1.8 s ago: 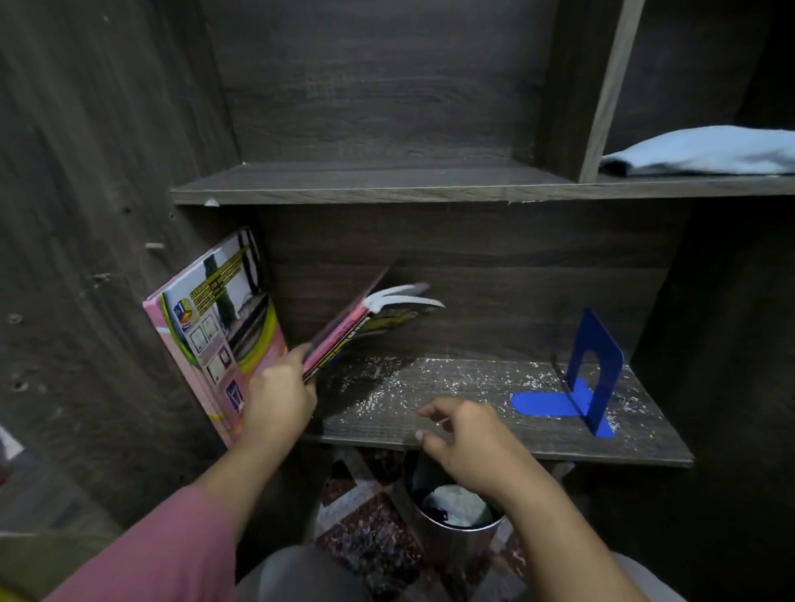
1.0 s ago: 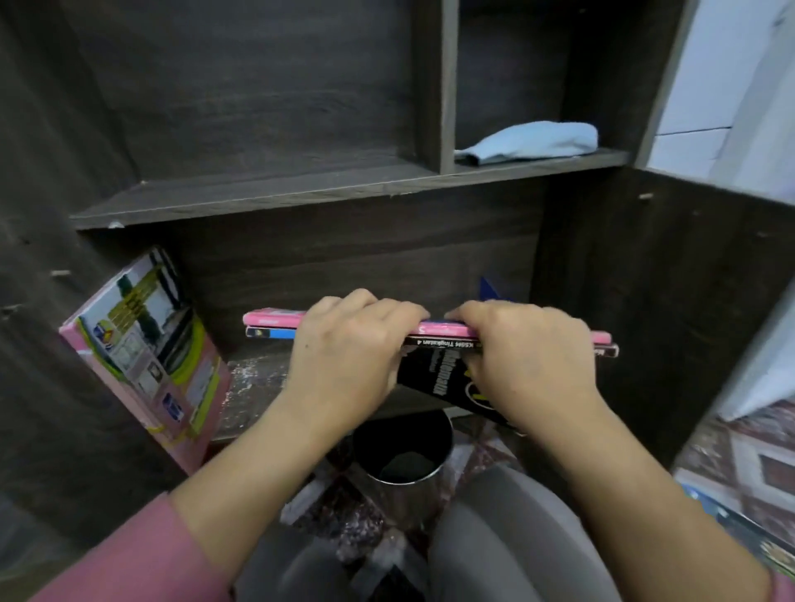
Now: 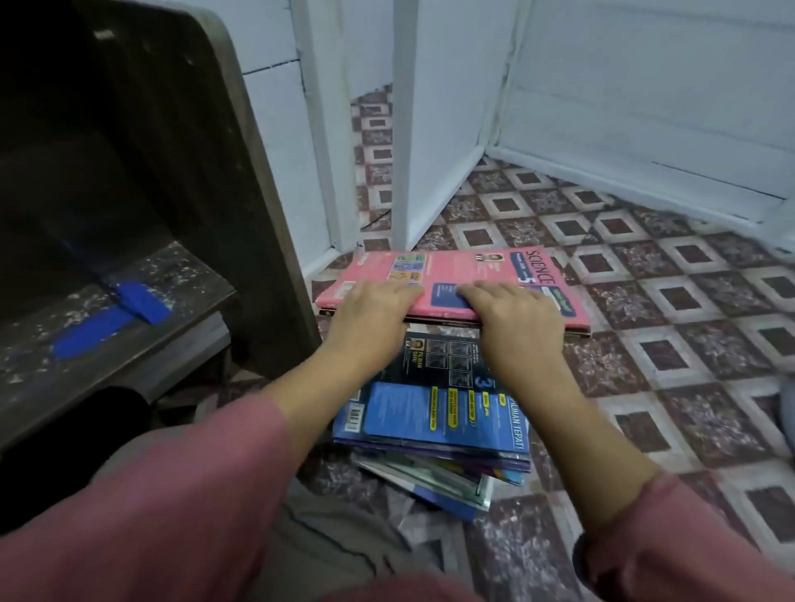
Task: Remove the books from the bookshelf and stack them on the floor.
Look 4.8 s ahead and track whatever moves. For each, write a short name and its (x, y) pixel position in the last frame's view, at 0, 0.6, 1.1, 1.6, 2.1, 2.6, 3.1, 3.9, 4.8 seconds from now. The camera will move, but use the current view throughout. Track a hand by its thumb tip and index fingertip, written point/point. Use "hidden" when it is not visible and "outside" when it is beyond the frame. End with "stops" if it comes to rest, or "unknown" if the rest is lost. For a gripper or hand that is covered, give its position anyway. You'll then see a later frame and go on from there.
pink science book and black workbook: (453, 283) (439, 378) (415, 399) (415, 399) (415, 399) (415, 399) (415, 399) (415, 399) hidden
pink book with illustrated cover: hidden hidden hidden hidden outside outside (63, 349) (463, 325) (457, 363)
left hand: (400, 317)/(424, 283) (375, 431)/(385, 409) (64, 385)/(59, 362) unknown
right hand: (488, 312)/(467, 292) (438, 457)/(444, 405) (131, 358)/(130, 315) outside outside outside (115, 328)/(142, 314) (477, 371)/(444, 332) (342, 380)/(341, 363)

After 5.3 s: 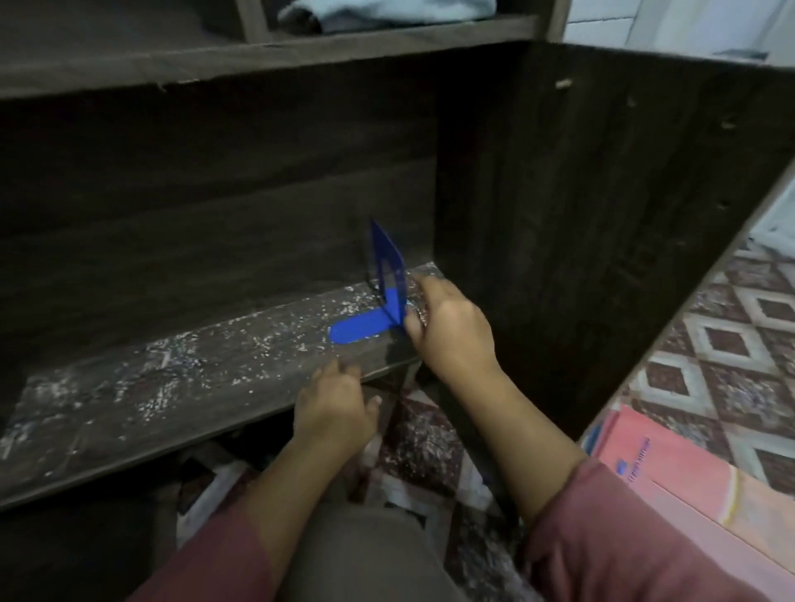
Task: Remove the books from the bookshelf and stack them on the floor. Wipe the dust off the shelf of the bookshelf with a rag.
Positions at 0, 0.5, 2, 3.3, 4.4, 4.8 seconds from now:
blue metal bookend: (388, 285) (376, 266) (424, 423) (410, 443) stops
light blue rag: (388, 11) (388, 11) (388, 11) (388, 11) (362, 274) (364, 321)
left hand: (377, 388)/(357, 370) (331, 389)/(321, 363) (384, 367)/(375, 349) (332, 297)/(325, 274) (288, 333)/(275, 286) (313, 420)/(313, 392)
right hand: (406, 309)/(412, 276) (384, 263)/(392, 263) (443, 426)/(441, 423) (415, 281)/(411, 258) (370, 304)/(382, 258) (380, 345)/(376, 302)

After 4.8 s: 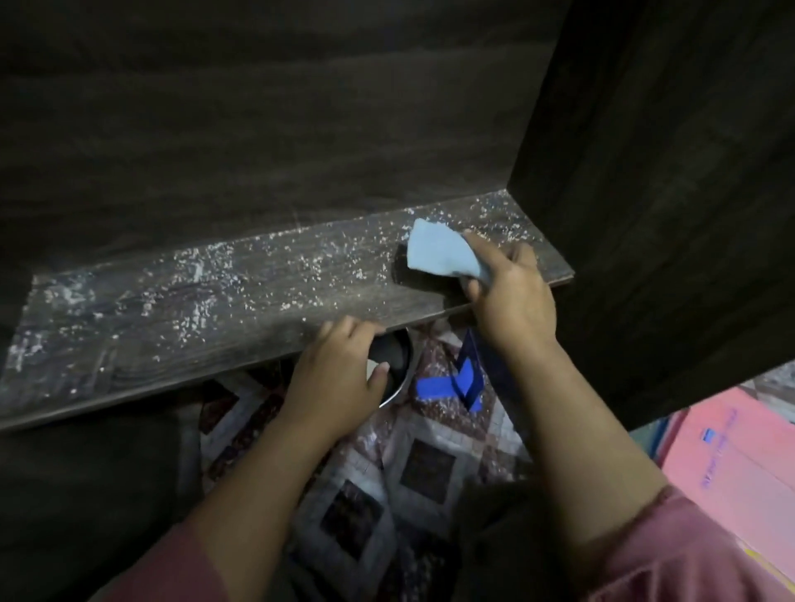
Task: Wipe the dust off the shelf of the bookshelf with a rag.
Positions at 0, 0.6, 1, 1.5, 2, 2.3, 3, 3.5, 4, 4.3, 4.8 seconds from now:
light blue rag: (443, 251) (427, 279) (427, 278) (477, 252) (518, 256) (461, 279) (441, 279) (460, 255) (416, 298) (443, 263) (416, 294)
wood-patterned waste bin: (389, 366) (348, 373) (353, 376) (405, 412) (415, 413) (417, 407) (415, 406) (410, 401) (412, 402) (418, 403) (420, 403)
left hand: (385, 361)/(382, 329) (363, 435)/(365, 411) (361, 433)/(364, 428) (379, 415)/(391, 406) (390, 420)/(410, 408) (393, 411)/(411, 398) (394, 417)/(406, 402) (387, 425)/(402, 407) (389, 435)/(406, 410) (391, 429)/(405, 410) (398, 404)/(414, 390)
right hand: (467, 281)/(468, 228) (437, 309)/(446, 258) (451, 303)/(449, 253) (497, 281)/(487, 235) (535, 288)/(528, 244) (476, 308)/(458, 268) (455, 311)/(435, 273) (484, 287)/(456, 251) (449, 329)/(404, 306) (475, 297)/(438, 268) (448, 320)/(409, 294)

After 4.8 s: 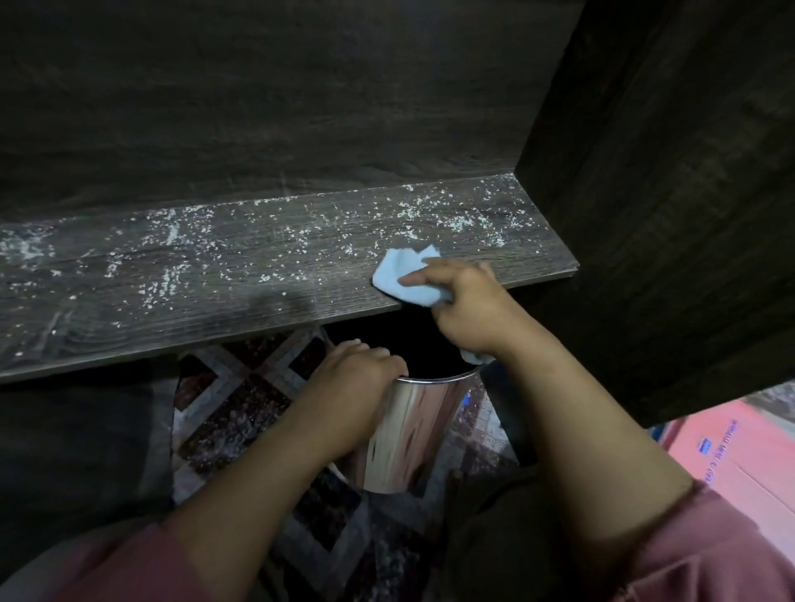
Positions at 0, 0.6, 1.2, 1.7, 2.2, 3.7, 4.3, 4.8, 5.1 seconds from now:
light blue rag: (409, 274) (512, 228) (492, 238) (434, 223) (412, 270) (434, 232) (436, 213) (407, 236) (407, 277)
wood-patterned waste bin: (404, 391) (418, 382) (411, 384) (407, 388) (404, 400) (408, 391) (419, 396) (403, 394) (404, 402)
left hand: (380, 391)/(399, 377) (397, 384)/(412, 368) (386, 388)/(404, 370) (387, 383)/(406, 366) (376, 392)/(403, 379) (382, 442)/(407, 426) (391, 433)/(413, 417) (375, 426)/(400, 407) (371, 437)/(397, 413)
right hand: (440, 304)/(401, 273) (497, 269)/(497, 229) (494, 268)/(479, 239) (471, 259)/(441, 200) (449, 302)/(418, 270) (442, 260)/(443, 221) (467, 252)/(459, 177) (442, 248)/(408, 235) (445, 284)/(405, 273)

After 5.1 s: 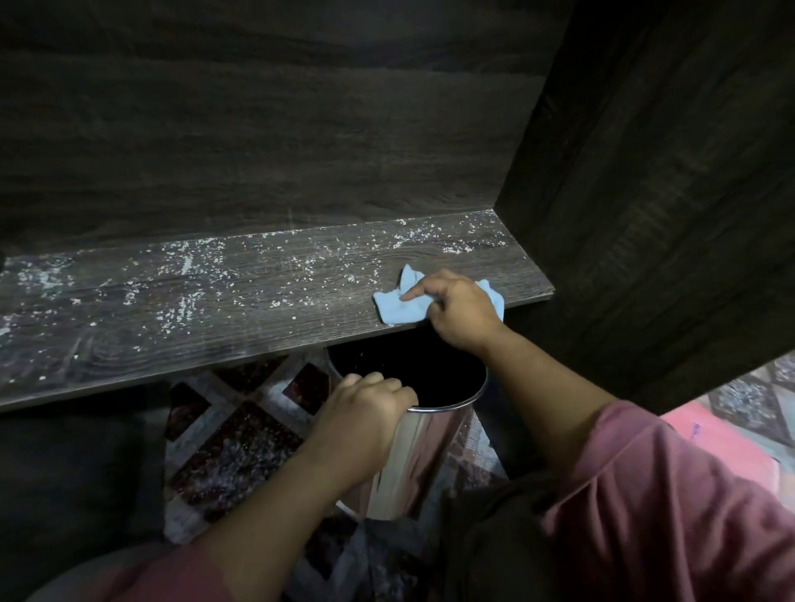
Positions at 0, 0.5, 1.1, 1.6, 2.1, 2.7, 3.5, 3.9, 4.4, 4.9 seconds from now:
light blue rag: (405, 302) (487, 239) (431, 286) (463, 254) (416, 297) (508, 238) (502, 195) (452, 225) (492, 190) (402, 221)
wood-patterned waste bin: (407, 416) (417, 409) (417, 407) (406, 408) (409, 410) (418, 404) (421, 397) (418, 392) (421, 392) (413, 392)
left hand: (377, 450)/(402, 425) (392, 445)/(416, 422) (390, 435)/(412, 411) (378, 441)/(406, 414) (384, 431)/(407, 406) (389, 423)/(418, 402) (388, 412)/(418, 397) (388, 414)/(413, 397) (389, 415)/(417, 396) (385, 422)/(410, 397)
right hand: (440, 307)/(404, 298) (505, 262)/(494, 235) (454, 306)/(435, 293) (492, 281)/(474, 256) (444, 316)/(419, 303) (508, 261)/(519, 229) (508, 224)/(513, 192) (464, 244)/(461, 219) (503, 225)/(506, 191) (425, 241)/(406, 222)

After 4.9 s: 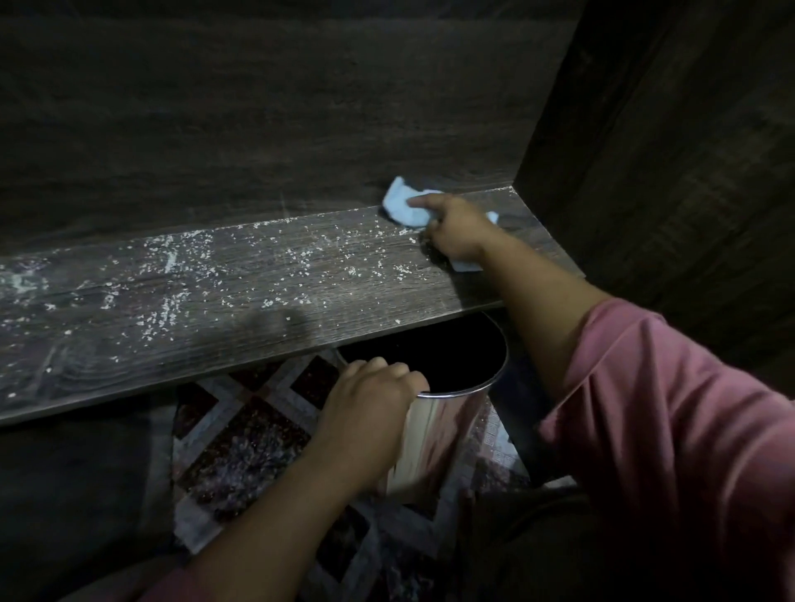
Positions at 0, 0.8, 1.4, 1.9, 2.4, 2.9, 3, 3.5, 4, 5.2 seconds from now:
light blue rag: (409, 204) (432, 250) (420, 310) (414, 268) (415, 264) (388, 240) (386, 251) (395, 312) (386, 192) (393, 319)
wood-patterned waste bin: (424, 400) (421, 415) (415, 428) (411, 423) (409, 428) (400, 420) (400, 423) (397, 430) (383, 418) (390, 445)
left hand: (392, 434)/(420, 405) (381, 449)/(411, 413) (383, 423)/(414, 398) (389, 415)/(416, 391) (392, 411)/(418, 383) (365, 446)/(396, 412) (365, 448)/(395, 414) (383, 415)/(406, 382) (352, 432)/(384, 399) (365, 419)/(399, 393)
right hand: (435, 225)/(413, 205) (459, 275)/(435, 250) (458, 318)/(421, 303) (442, 296)/(424, 260) (458, 284)/(423, 254) (418, 255)/(394, 238) (419, 264)/(393, 250) (433, 315)/(395, 307) (419, 214)/(397, 190) (431, 329)/(395, 310)

